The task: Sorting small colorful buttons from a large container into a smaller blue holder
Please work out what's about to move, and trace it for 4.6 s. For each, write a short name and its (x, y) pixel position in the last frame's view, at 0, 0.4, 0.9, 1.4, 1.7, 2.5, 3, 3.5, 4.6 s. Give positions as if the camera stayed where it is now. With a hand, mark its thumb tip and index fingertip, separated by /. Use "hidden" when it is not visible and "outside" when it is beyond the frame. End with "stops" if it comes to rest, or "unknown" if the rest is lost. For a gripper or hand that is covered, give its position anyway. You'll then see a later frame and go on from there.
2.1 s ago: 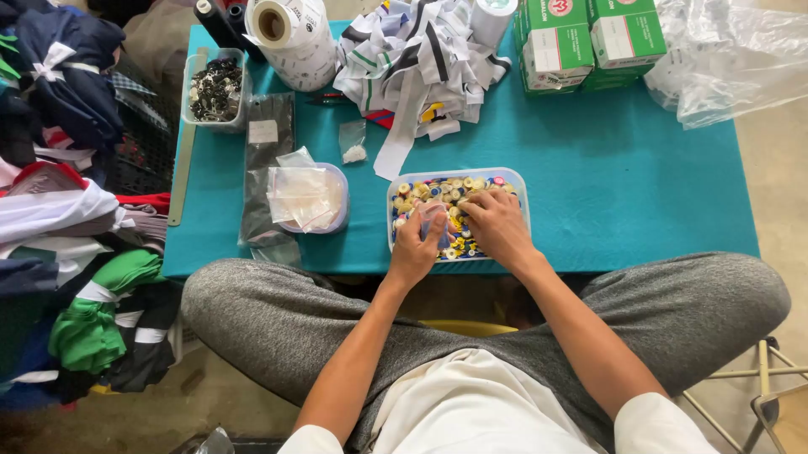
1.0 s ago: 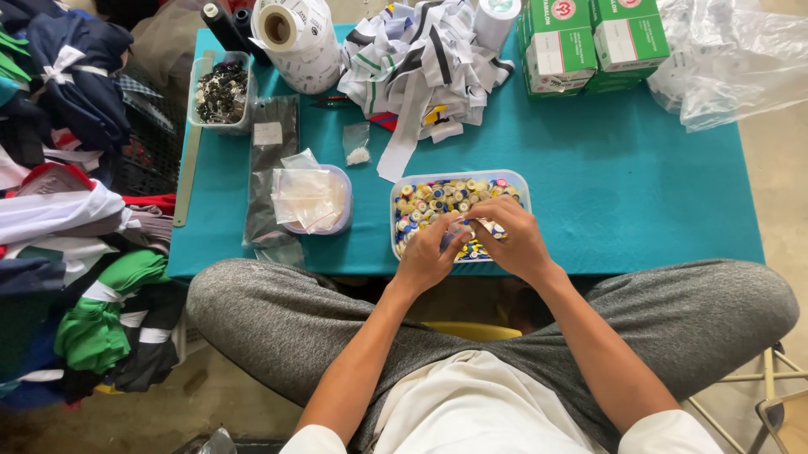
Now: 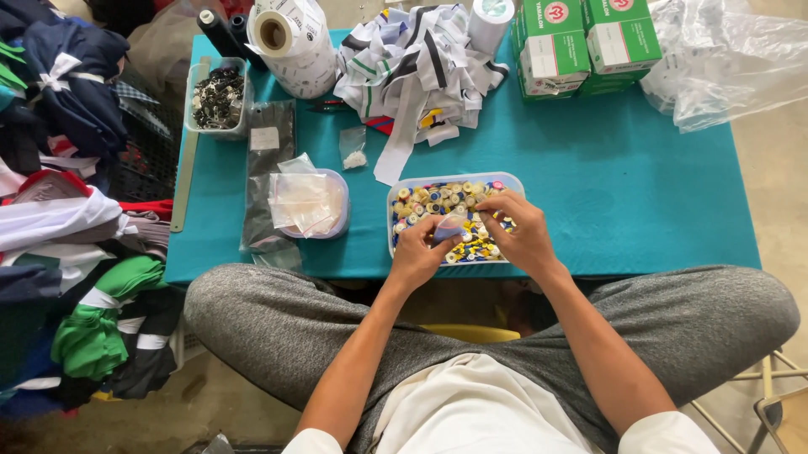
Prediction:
left hand: (466, 240)/(458, 226) (469, 234)/(454, 229) (472, 239)/(463, 231) (471, 250)/(466, 229) (466, 246)/(460, 236) (466, 229)/(451, 227) (459, 239)/(447, 211) (461, 238)/(449, 220) (448, 232)/(441, 217)
right hand: (481, 213)/(476, 208) (478, 215)/(476, 203) (471, 222)/(464, 220) (468, 229)/(465, 224) (468, 230)/(462, 223) (471, 254)/(468, 232) (464, 239)/(462, 228) (478, 219)/(470, 203) (485, 215)/(479, 205)

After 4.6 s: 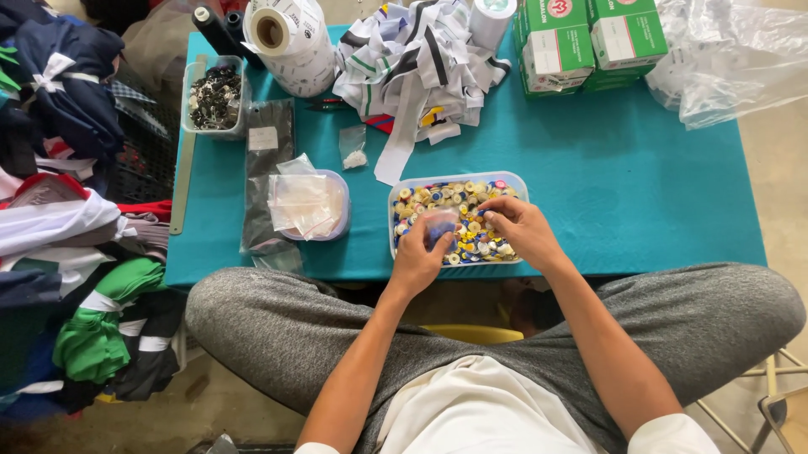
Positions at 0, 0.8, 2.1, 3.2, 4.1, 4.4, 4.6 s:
left hand: (451, 233)/(444, 219) (466, 229)/(461, 229) (462, 226)/(461, 222) (470, 233)/(454, 231) (464, 227)/(460, 218) (472, 241)/(461, 222) (465, 234)/(458, 224)

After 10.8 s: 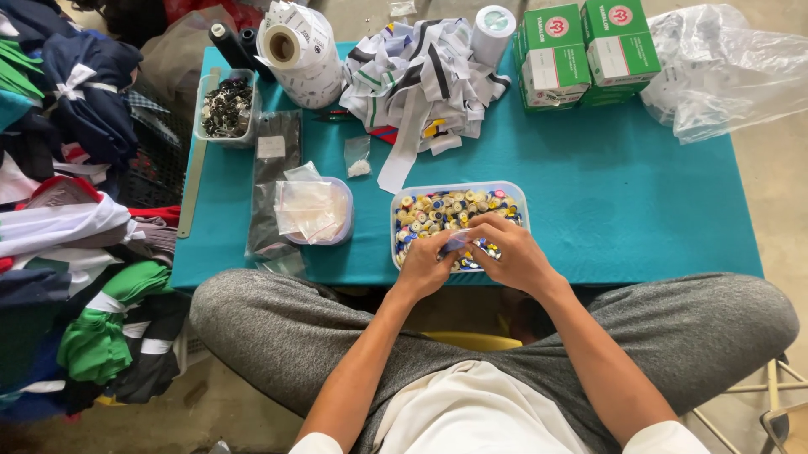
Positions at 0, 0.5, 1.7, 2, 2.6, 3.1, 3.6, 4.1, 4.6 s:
small clear plastic bag of blue buttons: (456, 241) (455, 245) (453, 244) (450, 244) (442, 241) (437, 236) (440, 237) stops
left hand: (471, 249)/(469, 241) (464, 253)/(468, 247) (468, 248)/(467, 248) (481, 253)/(463, 239) (468, 241)/(455, 226) (462, 235)/(453, 221) (464, 238)/(453, 221) stops
right hand: (469, 245)/(466, 241) (468, 248)/(465, 245) (469, 244)/(462, 241) (468, 241)/(462, 237) (463, 257)/(462, 245) (477, 222)/(468, 211) (478, 226)/(466, 212) (479, 238)/(476, 229) (479, 230)/(472, 219)

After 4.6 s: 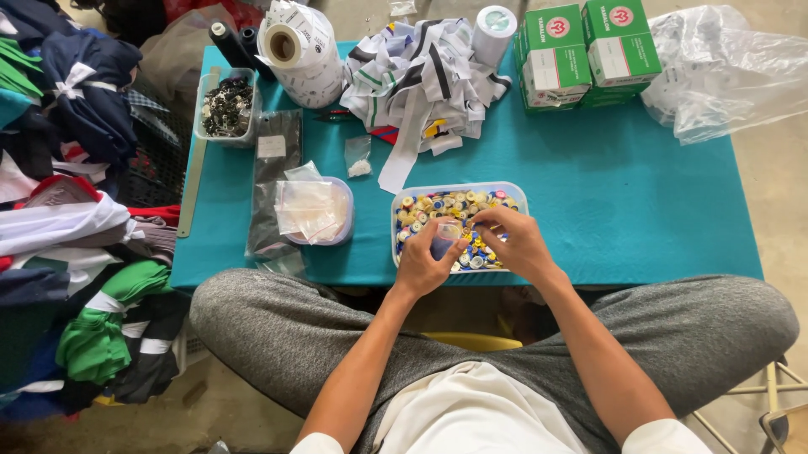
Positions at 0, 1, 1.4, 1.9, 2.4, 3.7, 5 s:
small clear plastic bag of blue buttons: (444, 238) (454, 247) (456, 245) (461, 245) (456, 245) stops
left hand: (469, 242)/(458, 225) (480, 258)/(469, 234) (472, 258)/(469, 229) (476, 262)/(465, 251) (465, 256)/(460, 245) (473, 257)/(469, 255) (474, 256)/(463, 257)
right hand: (479, 230)/(473, 219) (469, 238)/(467, 232) (471, 245)/(468, 236) (471, 242)/(468, 236) (472, 248)/(463, 239) (471, 248)/(473, 243) (472, 253)/(462, 239)

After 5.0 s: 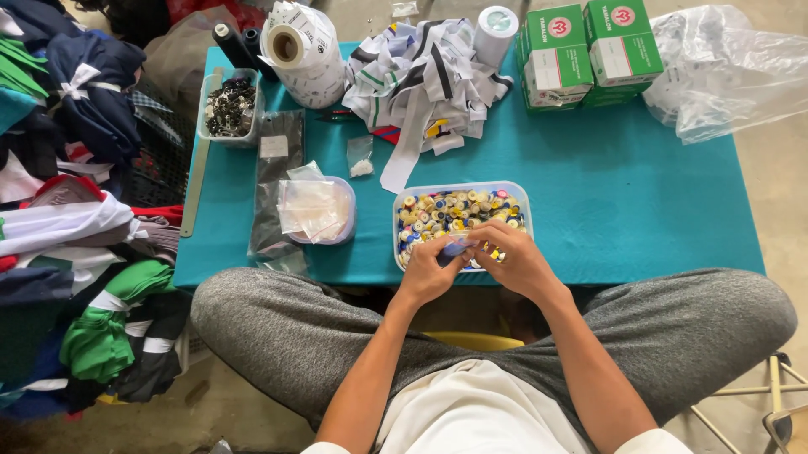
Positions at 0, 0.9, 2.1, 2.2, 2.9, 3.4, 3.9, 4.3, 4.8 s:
left hand: (476, 255)/(465, 256) (478, 252)/(468, 253) (473, 276)/(469, 264) (471, 266)/(463, 260) (465, 255)/(462, 250) (476, 255)/(466, 255) (474, 249)/(453, 264) (483, 255)/(473, 223) (475, 241)/(452, 237)
right hand: (474, 252)/(464, 238) (476, 244)/(471, 239) (479, 241)/(473, 238) (475, 244)/(469, 239) (474, 240)/(468, 236) (476, 240)/(470, 236) (474, 242)/(468, 237) (472, 240)/(463, 236) (482, 218)/(479, 219)

